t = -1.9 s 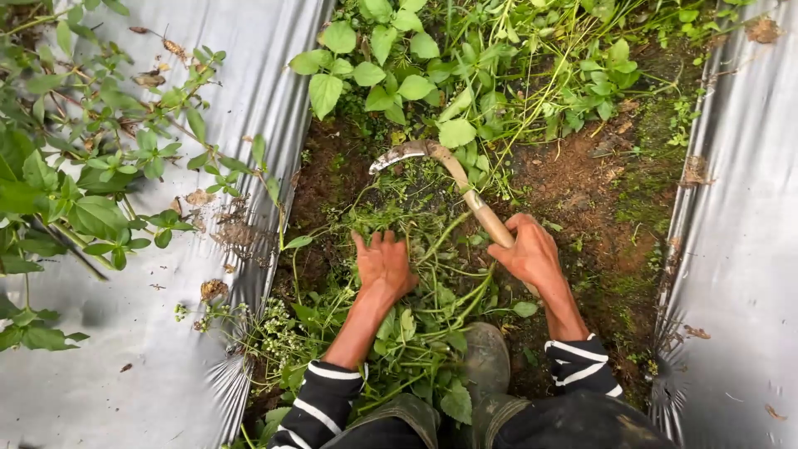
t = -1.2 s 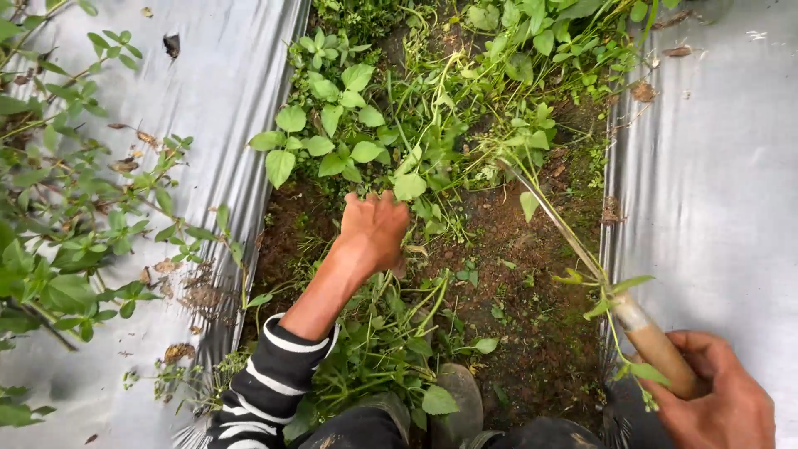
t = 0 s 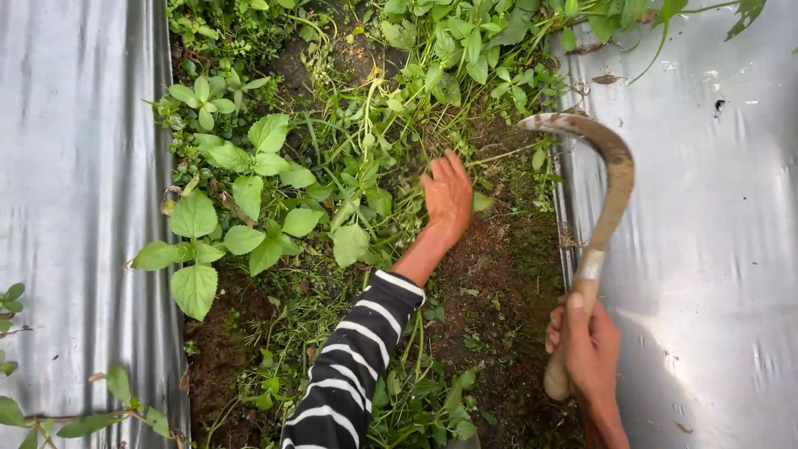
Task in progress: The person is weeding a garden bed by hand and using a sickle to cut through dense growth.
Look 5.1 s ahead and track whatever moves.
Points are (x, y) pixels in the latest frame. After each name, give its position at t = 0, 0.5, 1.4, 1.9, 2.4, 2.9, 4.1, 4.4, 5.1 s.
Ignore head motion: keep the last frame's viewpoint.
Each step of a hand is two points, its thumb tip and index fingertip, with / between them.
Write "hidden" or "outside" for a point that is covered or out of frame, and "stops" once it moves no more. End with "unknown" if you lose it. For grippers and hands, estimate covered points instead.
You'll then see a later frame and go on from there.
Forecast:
curved sickle with wooden handle: (602, 234) (497, 195) (475, 238) (466, 254) (455, 292) (483, 275) (459, 231) (475, 182) (473, 173)
bunch of cut green weeds: (411, 393) (411, 393) (411, 393) (411, 393) (398, 394) (399, 424) (389, 392) (393, 379) (389, 364)
left hand: (490, 203)/(449, 149) (436, 185)/(428, 184) (416, 196)/(406, 206) (381, 245)/(377, 250) (335, 272)/(342, 268) (380, 276)/(419, 232) (359, 304)/(374, 247) (372, 311)/(374, 251) (366, 307)/(372, 250)
right hand: (571, 298)/(558, 309) (496, 236)/(478, 254) (475, 279)/(461, 303) (470, 298)/(461, 323) (467, 335)/(459, 355) (485, 325)/(474, 343) (458, 275)/(446, 295) (461, 218)/(444, 236) (460, 210)/(446, 229)

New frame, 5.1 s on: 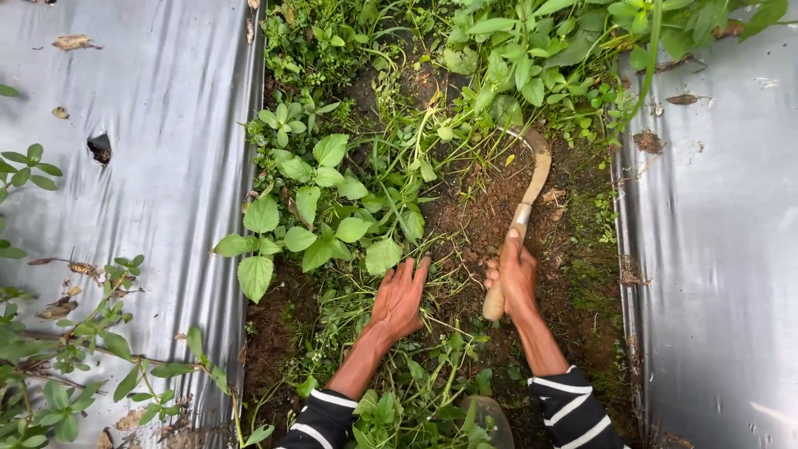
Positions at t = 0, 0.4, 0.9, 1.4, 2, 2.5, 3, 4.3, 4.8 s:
curved sickle with wooden handle: (529, 197) (518, 192) (515, 200) (499, 221) (537, 282) (488, 296) (549, 244) (496, 234) (502, 199)
left hand: (411, 320)/(422, 265) (413, 318)/(422, 262) (421, 321)/(425, 262) (419, 323)/(420, 265) (405, 305)/(430, 266) (430, 269)/(475, 240) (431, 270)/(428, 244) (417, 342)/(394, 309) (418, 345)/(398, 311)
right hand: (512, 233)/(497, 252) (509, 229)/(495, 250) (512, 238)/(497, 260) (501, 261)/(484, 283) (518, 328)/(505, 339) (496, 335)/(491, 360) (528, 300)/(520, 311) (491, 275)/(479, 295) (492, 241)/(481, 257)

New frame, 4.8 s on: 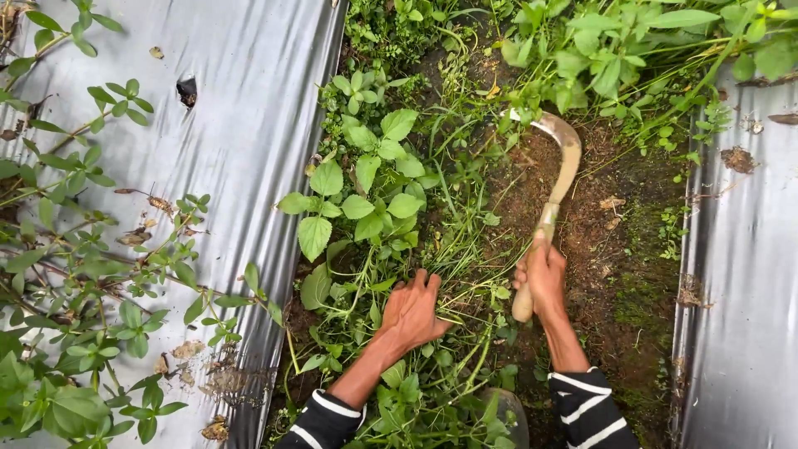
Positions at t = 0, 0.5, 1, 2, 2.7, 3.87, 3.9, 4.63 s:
curved sickle with wooden handle: (556, 196) (517, 233) (514, 219) (480, 215) (483, 174) (506, 174) (511, 164) (527, 209)
left hand: (452, 327)/(435, 291) (455, 326)/(434, 295) (456, 324)/(435, 293) (449, 321)/(433, 282) (452, 318)/(433, 291) (448, 324)/(428, 296) (449, 324)/(429, 295) (439, 345)/(428, 305)
right hand: (539, 237)/(524, 251) (516, 275)/(502, 296) (515, 259)/(501, 279) (491, 261)/(484, 278) (483, 209)/(473, 226) (507, 213)/(503, 235) (510, 198)/(505, 224) (517, 254)/(506, 274)

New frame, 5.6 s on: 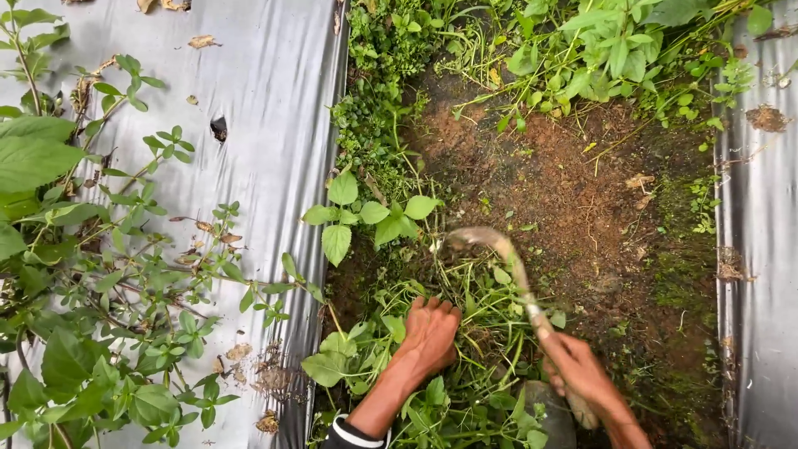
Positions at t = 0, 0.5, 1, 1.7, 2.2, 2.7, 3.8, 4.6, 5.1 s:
curved sickle with wooden handle: (524, 289) (607, 231) (541, 246) (527, 273) (532, 306) (580, 269) (505, 321) (494, 292) (508, 243)
bunch of cut green weeds: (449, 355) (453, 361) (456, 360) (453, 359) (447, 369) (449, 368) (445, 379) stops
left hand: (441, 329)/(455, 315) (454, 329)/(462, 326) (451, 328)/(462, 326) (453, 344)/(462, 319) (451, 343)/(462, 314) (461, 341)/(464, 307) (447, 362)/(436, 351) (451, 355)/(434, 327) (457, 365)/(439, 345)
right hand: (549, 334)/(542, 349) (583, 277)/(565, 294) (555, 283)/(548, 304) (548, 312)/(542, 322) (551, 340)/(553, 363) (572, 322)/(564, 340) (540, 350)/(547, 368) (528, 323)/(528, 338) (523, 288)/(523, 303)

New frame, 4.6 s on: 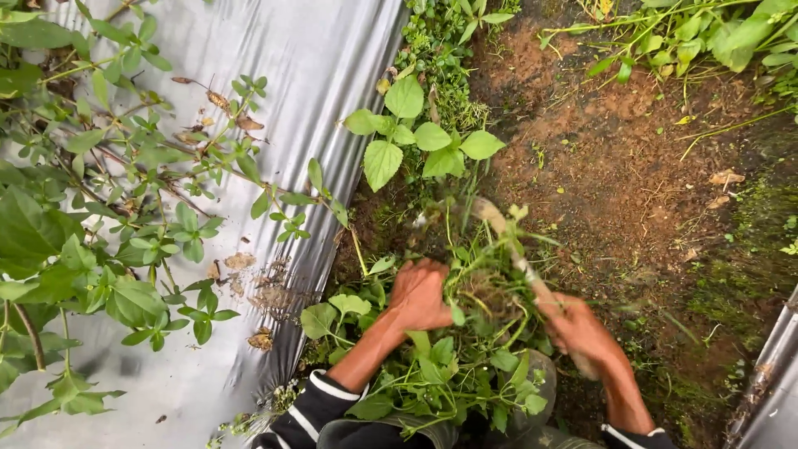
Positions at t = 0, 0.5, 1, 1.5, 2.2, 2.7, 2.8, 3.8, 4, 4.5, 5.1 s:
curved sickle with wooden handle: (517, 256) (551, 208) (576, 190) (594, 171) (569, 195) (585, 202) (550, 205) (530, 260) (535, 225) (531, 266) (576, 222)
left hand: (460, 310)/(446, 277) (462, 320)/(446, 295) (464, 319)/(448, 294) (464, 315)/(449, 291) (463, 317)/(445, 291) (461, 308)/(444, 286) (456, 316)/(446, 290) (470, 319)/(453, 284) (470, 316)/(451, 285) (465, 313)/(459, 251) (467, 321)/(458, 286)
right hand: (547, 296)/(539, 309) (553, 260)/(547, 274) (576, 236)/(565, 255) (565, 228)/(557, 254) (574, 243)/(564, 259) (577, 261)/(565, 275) (558, 270)/(551, 286) (546, 295)/(550, 313) (551, 271)/(545, 289) (553, 311)/(552, 325) (576, 273)/(565, 293)

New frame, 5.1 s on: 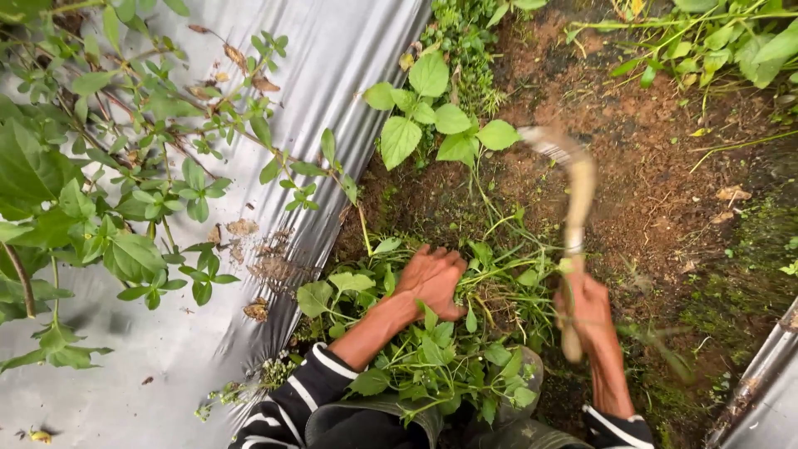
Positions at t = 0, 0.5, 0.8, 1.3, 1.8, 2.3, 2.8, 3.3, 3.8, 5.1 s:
curved sickle with wooden handle: (576, 222) (576, 225) (533, 265) (638, 267) (539, 295) (643, 318) (616, 345) (637, 339) (638, 335) (574, 286)
bunch of cut green weeds: (443, 322) (441, 320) (442, 315) (442, 318) (444, 320) (444, 326) (459, 315) (457, 307) (442, 299) (399, 308)
left hand: (458, 310)/(452, 275) (461, 309)/(451, 270) (462, 307)/(458, 258) (465, 290)/(475, 247) (448, 306)/(439, 293) (490, 354)/(520, 295) (502, 361)/(540, 305) (549, 366)/(563, 329) (557, 295)/(567, 288) (447, 286)/(433, 282)
right hand: (570, 273)/(557, 291) (563, 276)/(556, 289) (546, 311)/(543, 325) (600, 315)/(583, 331) (556, 346)/(551, 366) (598, 358)/(579, 372) (595, 383)/(576, 403) (602, 373)/(580, 389) (609, 379)/(582, 386) (558, 345)/(545, 360)

